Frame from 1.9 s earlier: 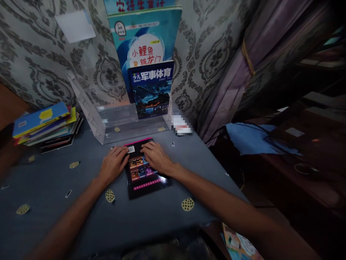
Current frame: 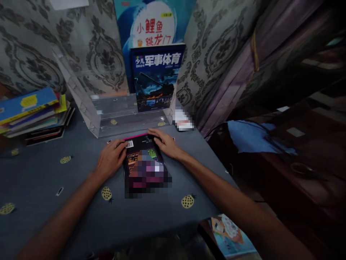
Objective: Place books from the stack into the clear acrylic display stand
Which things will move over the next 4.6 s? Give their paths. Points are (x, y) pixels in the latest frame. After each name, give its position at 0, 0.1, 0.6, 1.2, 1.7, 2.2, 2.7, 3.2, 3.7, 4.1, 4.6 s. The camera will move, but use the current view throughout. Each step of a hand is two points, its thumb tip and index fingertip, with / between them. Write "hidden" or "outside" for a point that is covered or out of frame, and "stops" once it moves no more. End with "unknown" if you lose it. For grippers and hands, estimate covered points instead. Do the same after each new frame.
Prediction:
left hand: (125, 148)/(129, 144) (127, 147)/(131, 143) (145, 144)/(152, 139) (152, 161)/(163, 157) (156, 182)/(170, 180) (157, 183)/(167, 181) (141, 158)/(148, 154) (138, 156)/(148, 156) (146, 161)/(151, 161) (135, 154)/(138, 151) (132, 155)/(137, 147)
right hand: (154, 139)/(146, 129) (155, 139)/(145, 129) (157, 139)/(145, 130) (155, 140)/(145, 131) (153, 141)/(144, 132) (152, 142)/(143, 136) (157, 170)/(150, 158) (133, 220)/(126, 199) (164, 200)/(152, 185) (157, 182)/(151, 170) (149, 158)/(145, 147)

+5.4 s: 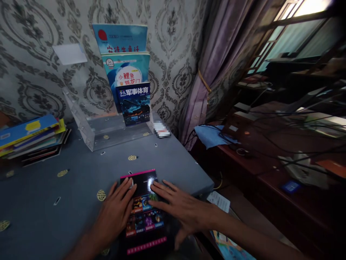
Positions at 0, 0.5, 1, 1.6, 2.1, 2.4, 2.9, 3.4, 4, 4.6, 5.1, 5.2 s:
magenta and black paperback book: (144, 212) (143, 211) (133, 166) (134, 155) (136, 160) stops
right hand: (174, 243)/(147, 201) (160, 210)/(148, 200) (149, 163)/(155, 171) (141, 153)/(148, 153) (144, 155)/(147, 152) (127, 159)/(121, 152) (132, 151)/(129, 145) (142, 137)/(138, 135) stops

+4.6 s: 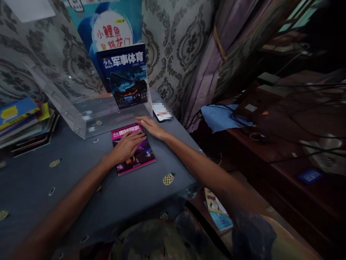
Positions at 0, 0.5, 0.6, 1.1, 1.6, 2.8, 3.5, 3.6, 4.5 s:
magenta and black paperback book: (132, 149) (132, 149) (132, 149) (132, 149) (132, 149) (132, 149) (132, 149) (132, 149) (113, 153)
left hand: (137, 144)/(147, 139) (143, 160)/(153, 157) (144, 164)/(154, 160) (135, 175)/(146, 165) (114, 184)/(125, 174) (119, 147)/(124, 141) (119, 142)/(123, 136) (119, 142)/(123, 136) (134, 151)/(128, 142)
right hand: (138, 119)/(133, 118) (138, 120)/(133, 119) (138, 120)/(133, 119) (135, 131)/(131, 125) (119, 151)/(115, 143) (127, 172)/(125, 155) (134, 135)/(132, 127) (136, 134)/(134, 126) (140, 130)/(136, 129)

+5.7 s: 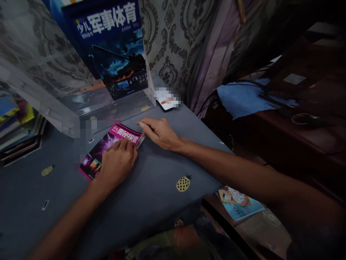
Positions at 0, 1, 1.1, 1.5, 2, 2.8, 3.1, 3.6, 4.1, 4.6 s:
magenta and black paperback book: (112, 152) (114, 158) (112, 157) (114, 157) (119, 151) stops
left hand: (134, 146)/(131, 149) (111, 146)/(112, 143) (109, 147)/(111, 143) (113, 147)/(105, 150) (113, 147)/(106, 149) (133, 172)/(132, 160) (131, 171)/(132, 159) (133, 172)/(132, 159) (131, 171)/(132, 159) (131, 168)/(138, 157)
right hand: (139, 123)/(137, 130) (137, 138)/(138, 137) (136, 141)/(135, 138) (133, 134)/(131, 133) (129, 125)/(123, 122) (136, 136)/(128, 134) (141, 147)/(130, 146) (141, 165)/(134, 163) (142, 173)/(140, 172) (145, 178)/(140, 176)

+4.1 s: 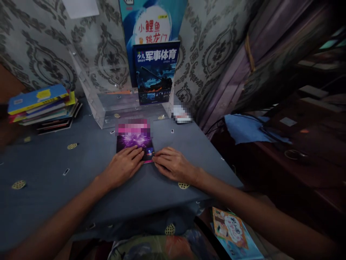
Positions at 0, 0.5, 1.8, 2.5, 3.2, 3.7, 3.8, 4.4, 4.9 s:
magenta and black paperback book: (135, 143) (135, 143) (135, 143) (135, 143) (135, 143) (135, 145) (137, 144) (140, 135) (137, 120)
left hand: (143, 162)/(146, 153) (145, 159)/(150, 153) (148, 166)/(155, 157) (120, 166)/(125, 160) (126, 140)/(125, 134) (119, 129)/(117, 126) (122, 128)/(122, 128) (122, 107)/(134, 113) (129, 112)/(126, 104)
right hand: (155, 163)/(151, 164) (156, 168)/(151, 166) (157, 167)/(152, 164) (155, 165)/(152, 166) (139, 130)/(139, 123) (141, 131)/(142, 124) (141, 131)/(141, 123) (145, 114)/(139, 112) (143, 108)/(149, 89)

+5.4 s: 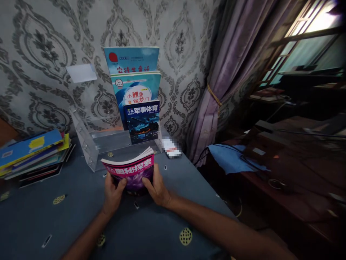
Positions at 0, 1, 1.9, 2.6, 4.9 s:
magenta and black paperback book: (131, 176) (133, 175) (132, 172) (131, 168) (133, 165)
right hand: (142, 177)/(144, 163) (144, 175)/(144, 162) (150, 169)/(146, 155) (151, 168)/(147, 151) (152, 163)/(146, 151)

